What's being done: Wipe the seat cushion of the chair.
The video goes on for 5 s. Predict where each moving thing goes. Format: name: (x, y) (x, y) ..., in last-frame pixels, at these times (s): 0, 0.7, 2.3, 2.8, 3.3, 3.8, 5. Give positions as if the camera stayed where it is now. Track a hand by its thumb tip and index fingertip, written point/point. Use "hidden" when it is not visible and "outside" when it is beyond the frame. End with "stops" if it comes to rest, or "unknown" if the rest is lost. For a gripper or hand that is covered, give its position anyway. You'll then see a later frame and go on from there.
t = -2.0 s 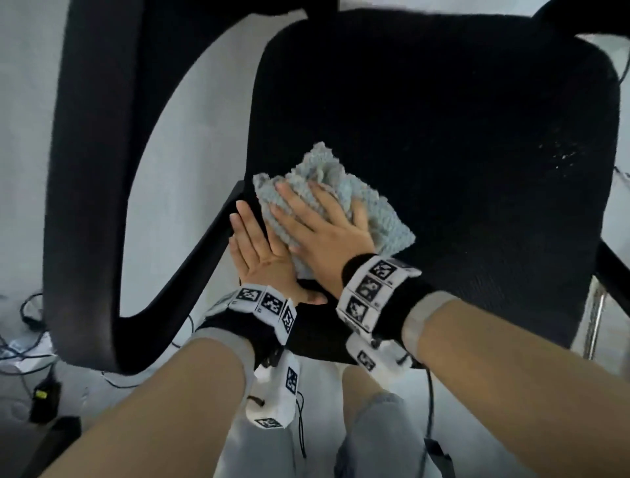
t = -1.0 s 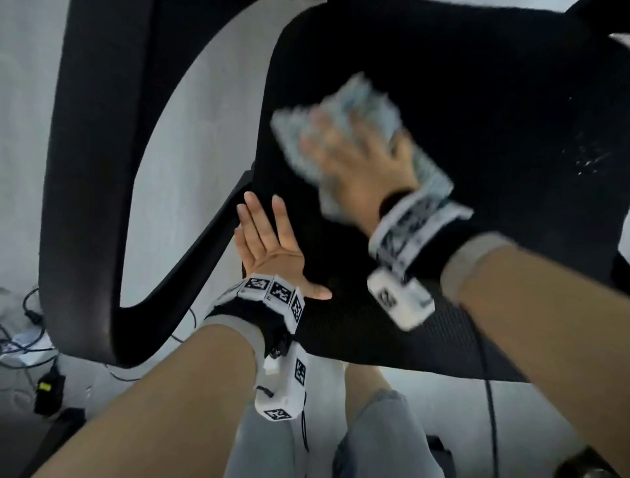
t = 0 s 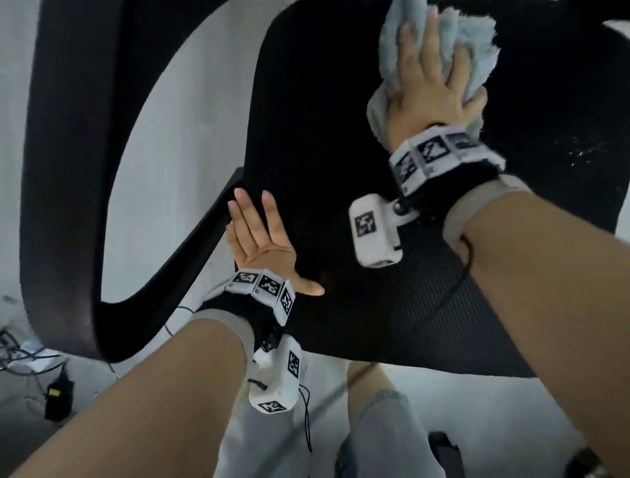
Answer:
light blue rag: (433, 67) (359, 192) hidden hidden (591, 167) (576, 208) (568, 50)
left hand: (327, 279)/(254, 190) (322, 280)/(262, 186) (411, 252)/(369, 147) (410, 255)/(369, 152) (408, 255)/(367, 150) (413, 262)/(370, 146) (432, 258)/(364, 151)
right hand: (391, 93)/(398, 28) (333, 238)/(305, 187) unknown

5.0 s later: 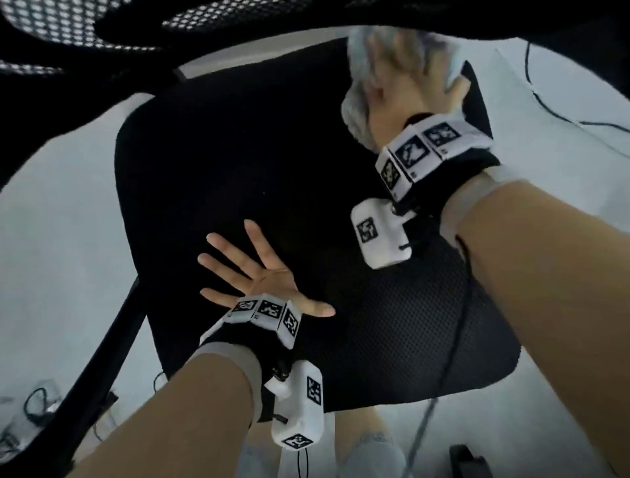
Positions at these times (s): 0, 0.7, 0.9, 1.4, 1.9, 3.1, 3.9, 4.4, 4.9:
light blue rag: (399, 79) (298, 158) (449, 93) (462, 106) (427, 131) (304, 235) (310, 197) (422, 71) (184, 207)
left hand: (340, 297)/(235, 217) (332, 295)/(236, 215) (338, 303)/(236, 216) (338, 303)/(237, 216) (328, 307)/(237, 215) (271, 336)/(162, 285) (269, 336)/(167, 287) (275, 323)/(153, 268) (265, 335)/(166, 293)
right hand: (360, 94)/(363, 47) (283, 189)/(254, 144) (425, 90)/(451, 48) (430, 109)/(458, 61) (395, 147)/(407, 94) (278, 266)/(256, 221) (277, 226)/(254, 176) (387, 84)/(401, 35) (175, 262)/(122, 228)

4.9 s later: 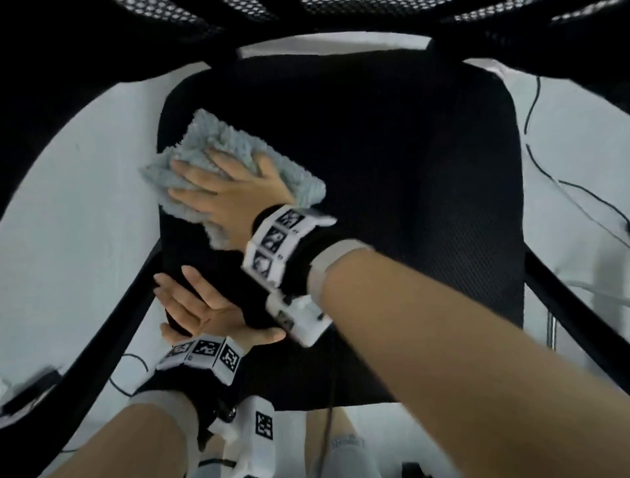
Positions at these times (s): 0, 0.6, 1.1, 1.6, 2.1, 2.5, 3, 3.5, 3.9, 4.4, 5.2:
light blue rag: (226, 177) (420, 116) (424, 110) (404, 158) (488, 213) (433, 317) (474, 260) (286, 288) (349, 265) (420, 260) (359, 331)
left hand: (273, 322)/(181, 263) (292, 321)/(178, 254) (289, 319)/(179, 250) (291, 318)/(180, 250) (286, 319)/(182, 248) (282, 326)/(185, 247) (240, 348)/(187, 264) (217, 324)/(196, 285) (222, 299)/(213, 300) (250, 325)/(188, 265) (309, 342)/(274, 280)
right hand: (206, 231)/(160, 186) (384, 115)/(393, 90) (398, 105)/(408, 91) (375, 148)/(381, 126) (454, 208)/(468, 174) (386, 319)/(397, 276) (431, 268)/(443, 222) (264, 298)/(241, 256) (325, 271)/(321, 229) (395, 262)/(396, 220) (328, 366)/(299, 327)

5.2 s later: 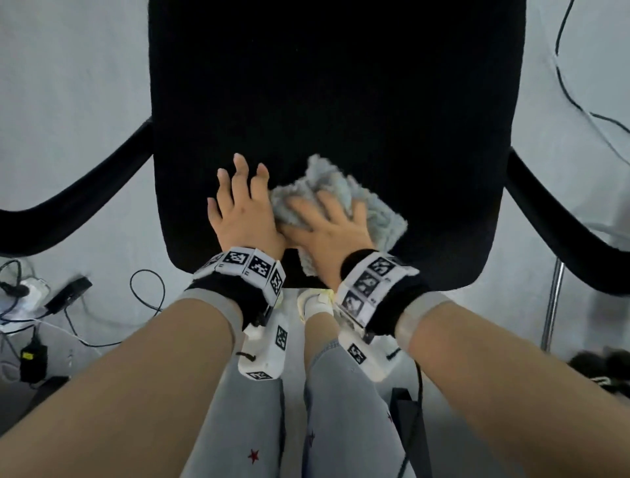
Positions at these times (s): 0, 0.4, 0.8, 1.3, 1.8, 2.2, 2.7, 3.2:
light blue rag: (335, 212) (383, 166) (366, 190) (352, 204) (484, 168) (419, 166) (427, 77) (438, 33)
left hand: (291, 228)/(258, 163) (287, 219)/(269, 194) (287, 219)/(268, 189) (290, 222)/(270, 190) (317, 244)/(264, 164) (317, 222)/(248, 123) (324, 175)/(229, 97) (304, 115)/(235, 100)
right hand: (303, 241)/(278, 204) (351, 195)/(338, 142) (332, 207)/(317, 167) (321, 220)/(305, 178) (446, 185)/(458, 130) (398, 204)/(373, 161) (403, 112)/(384, 55) (399, 73)/(393, 3)

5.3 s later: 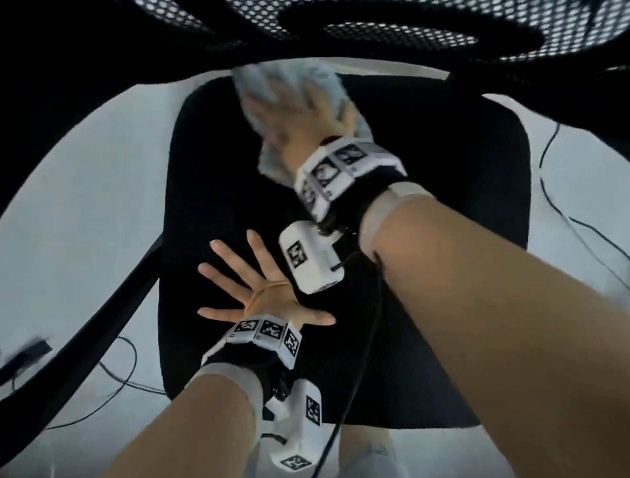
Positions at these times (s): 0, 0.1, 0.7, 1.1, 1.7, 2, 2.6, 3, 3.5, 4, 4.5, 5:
light blue rag: (300, 116) (388, 118) (443, 166) (393, 238) (416, 226) (422, 210) (422, 251) (420, 251) (419, 248) (402, 159) (376, 194) (328, 231)
left hand: (339, 314)/(239, 225) (342, 317)/(244, 225) (345, 315)/(246, 227) (346, 316)/(263, 256) (354, 313)/(253, 245) (336, 304)/(254, 227) (289, 286)/(252, 259) (291, 270)/(254, 275) (274, 267)/(244, 298) (269, 272)/(246, 303) (273, 276)/(250, 306) (274, 275)/(252, 301)
right hand: (275, 135)/(256, 99) (359, 123)/(347, 84) (417, 189)/(398, 143) (369, 274)/(351, 222) (386, 247)/(371, 192) (390, 224)/(376, 176) (388, 261)/(375, 214) (383, 261)/(373, 212) (388, 254)/(375, 204) (377, 179)/(356, 124) (339, 212)/(318, 164) (299, 257)/(268, 215)

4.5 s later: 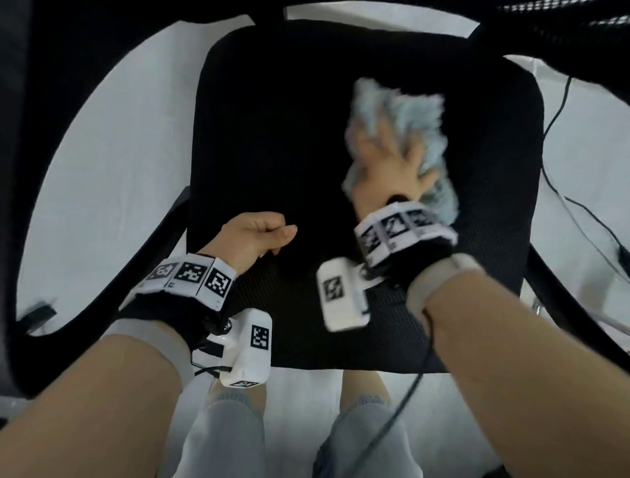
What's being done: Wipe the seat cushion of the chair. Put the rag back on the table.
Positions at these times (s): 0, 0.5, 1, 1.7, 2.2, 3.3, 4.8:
light blue rag: (400, 150) (352, 185) (398, 206) (525, 127) (502, 266) (507, 272) outside
left hand: (300, 226)/(279, 252) (299, 227)/(280, 248) (367, 265)/(328, 178) (372, 291)/(337, 184) (317, 294)/(278, 203) (227, 330)/(188, 260) (32, 398)/(76, 329)
right hand: (362, 167)/(344, 119) (323, 210)/(295, 168) (361, 240)/(339, 195) (493, 130)/(515, 87) (478, 268)/(498, 224) (465, 279)/(476, 236) outside

